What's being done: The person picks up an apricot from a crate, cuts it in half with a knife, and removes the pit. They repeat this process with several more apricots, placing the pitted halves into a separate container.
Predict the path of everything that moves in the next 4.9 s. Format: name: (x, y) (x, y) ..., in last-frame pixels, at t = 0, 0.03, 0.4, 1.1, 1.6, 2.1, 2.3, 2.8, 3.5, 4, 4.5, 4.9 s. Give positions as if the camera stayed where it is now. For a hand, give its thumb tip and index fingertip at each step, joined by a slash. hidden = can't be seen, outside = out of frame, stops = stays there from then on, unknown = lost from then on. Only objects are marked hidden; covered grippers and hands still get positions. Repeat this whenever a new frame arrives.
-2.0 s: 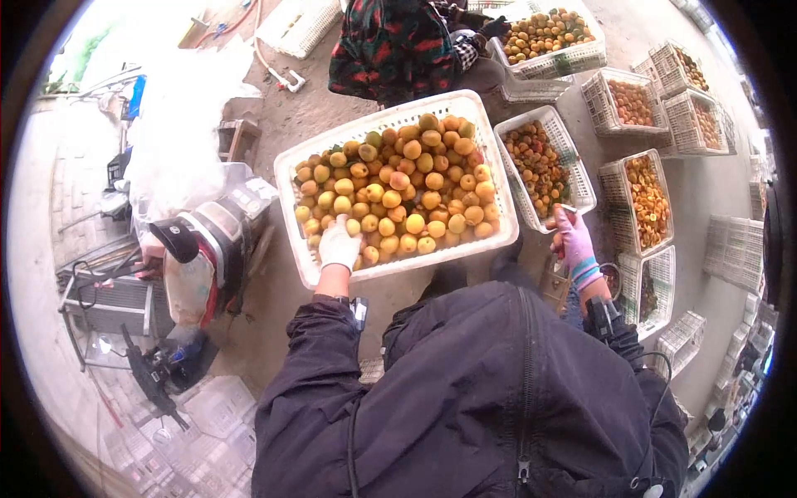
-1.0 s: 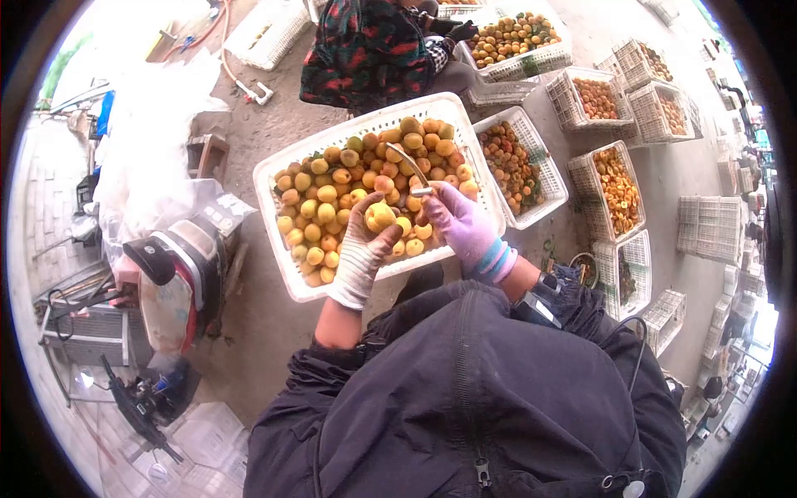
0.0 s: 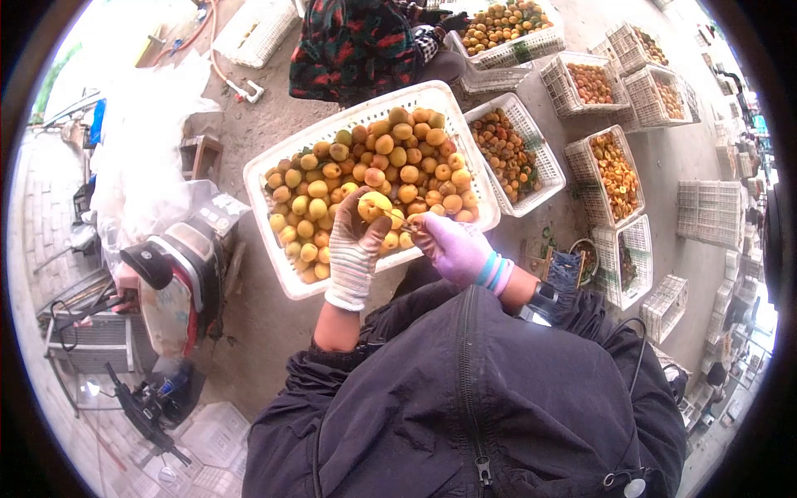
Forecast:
curved knife with red handle: (401, 219) (401, 219) (398, 223) (394, 219) (387, 219) (380, 224) (406, 235) (390, 200) (422, 176) (399, 189) (395, 199) (408, 187)
yellow apricot: (374, 207) (373, 207) (381, 213) (367, 208) (362, 208) (346, 210) (330, 212) (389, 219) (400, 218) stops
left hand: (391, 214)/(370, 184) (391, 215)/(370, 184) (367, 207)/(370, 185) (361, 203)/(371, 181) (364, 203)/(360, 180) (322, 204)/(376, 195) (306, 207)/(356, 192) (378, 212)/(386, 186) (363, 199)/(397, 200) (392, 209)/(400, 209) (386, 214)/(408, 220) (400, 233)/(404, 237)
right hand: (420, 233)/(423, 223) (420, 233)/(423, 223) (415, 231)/(418, 222) (417, 231)/(416, 220) (412, 230)/(408, 216) (409, 234)/(405, 223) (420, 243)/(421, 231) (392, 215)/(394, 199) (428, 179)/(407, 183) (401, 216)/(393, 193) (394, 226)/(392, 206) (397, 212)/(399, 193)

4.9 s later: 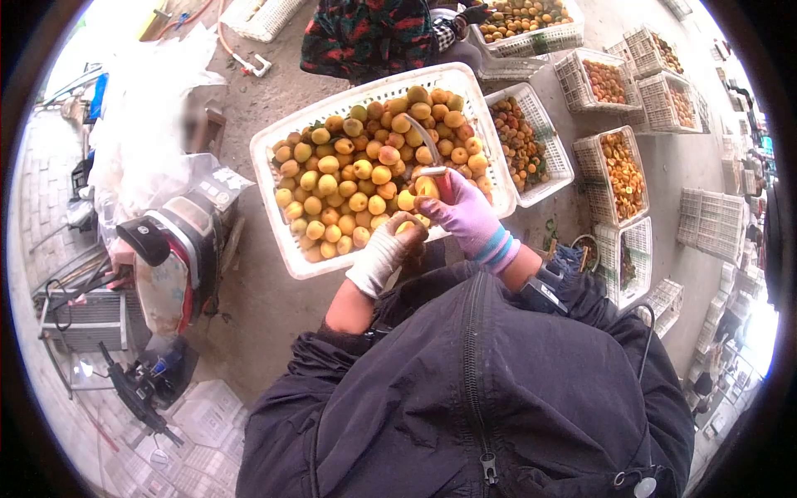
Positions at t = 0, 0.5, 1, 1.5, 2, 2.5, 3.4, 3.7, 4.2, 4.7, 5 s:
curved knife with red handle: (433, 167) (435, 245) (565, 179) (664, 179) (596, 178) (459, 153) (438, 186) (438, 196) (431, 202) stops
yellow apricot: (420, 199) (420, 203) (553, 196) hidden hidden hidden hidden hidden hidden hidden hidden
yellow apricot: hidden hidden hidden hidden (343, 164) (416, 175) (406, 178) (409, 181) (415, 189) (407, 190) (406, 189)
left hand: (419, 215)/(421, 219) (397, 177)/(430, 183) (522, 178)/(515, 175) (507, 201)/(492, 198) (366, 177)/(361, 150) (424, 171)/(416, 152) (423, 183)/(403, 155) (428, 187)/(408, 159) (408, 180)/(412, 164) (398, 182)/(403, 163) (422, 191)/(404, 159)
right hand: (422, 193)/(422, 173) (429, 214)/(436, 176) (565, 188)/(556, 183) (658, 169)/(654, 172) (599, 176)/(589, 176) (459, 177)/(461, 151) (452, 202)/(455, 190) (450, 209)/(454, 197) (447, 214)/(448, 204) (440, 216)/(443, 203) (442, 209)/(448, 205)

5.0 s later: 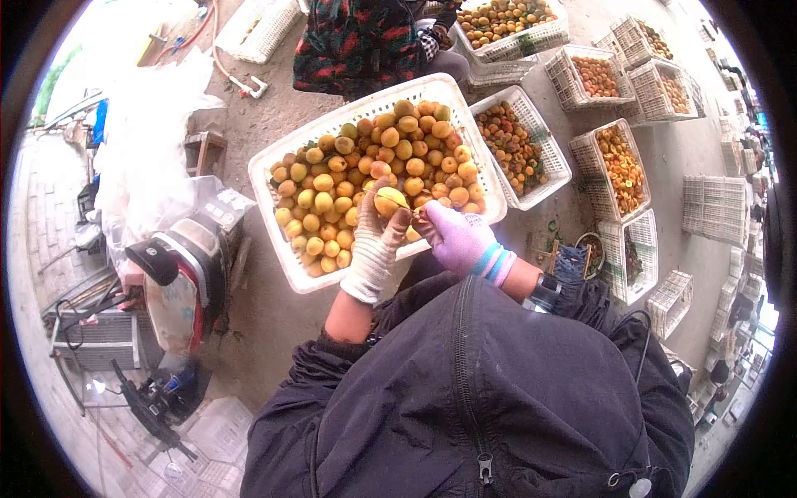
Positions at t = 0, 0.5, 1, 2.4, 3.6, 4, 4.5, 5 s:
curved knife with red handle: (411, 212) (404, 209) (432, 184) (429, 175) (429, 163) (417, 234) (535, 180) (665, 184)
yellow apricot: (390, 202) (383, 197) (408, 206) (406, 211) (422, 183) (407, 208) (525, 197) hidden
left hand: (403, 203)/(387, 173) (358, 191)/(394, 182) (386, 191)/(406, 181) (371, 188)/(409, 193) (371, 192)/(366, 195) (384, 183)/(424, 185) (512, 188)/(503, 182) (517, 205)/(500, 202)
right hand: (427, 219)/(433, 214) (428, 224)/(427, 209) (424, 201)/(434, 192) (430, 198)/(420, 180) (415, 188)/(418, 171) (413, 221)/(416, 181) (531, 197)/(524, 181) (656, 171)/(653, 178)

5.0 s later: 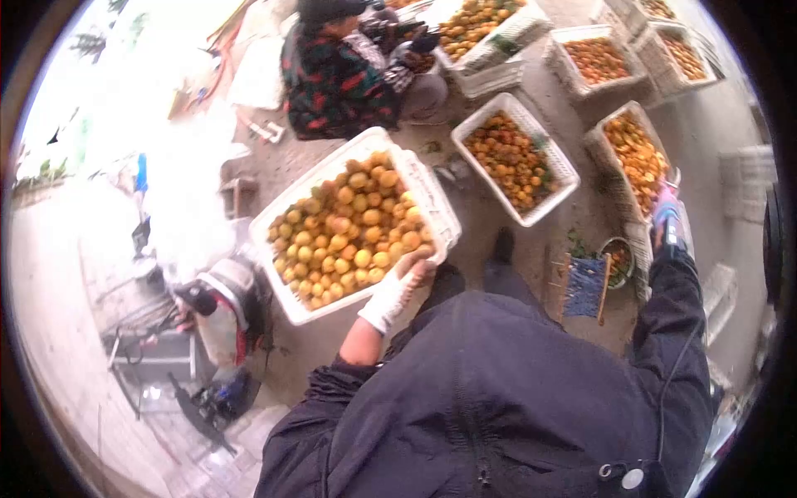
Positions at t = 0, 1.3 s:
curved knife with red handle: (674, 183) (331, 241)
left hand: (426, 258)/(427, 250) (313, 267)/(320, 247)
right hand: (659, 168)/(658, 177) (330, 259)/(337, 242)

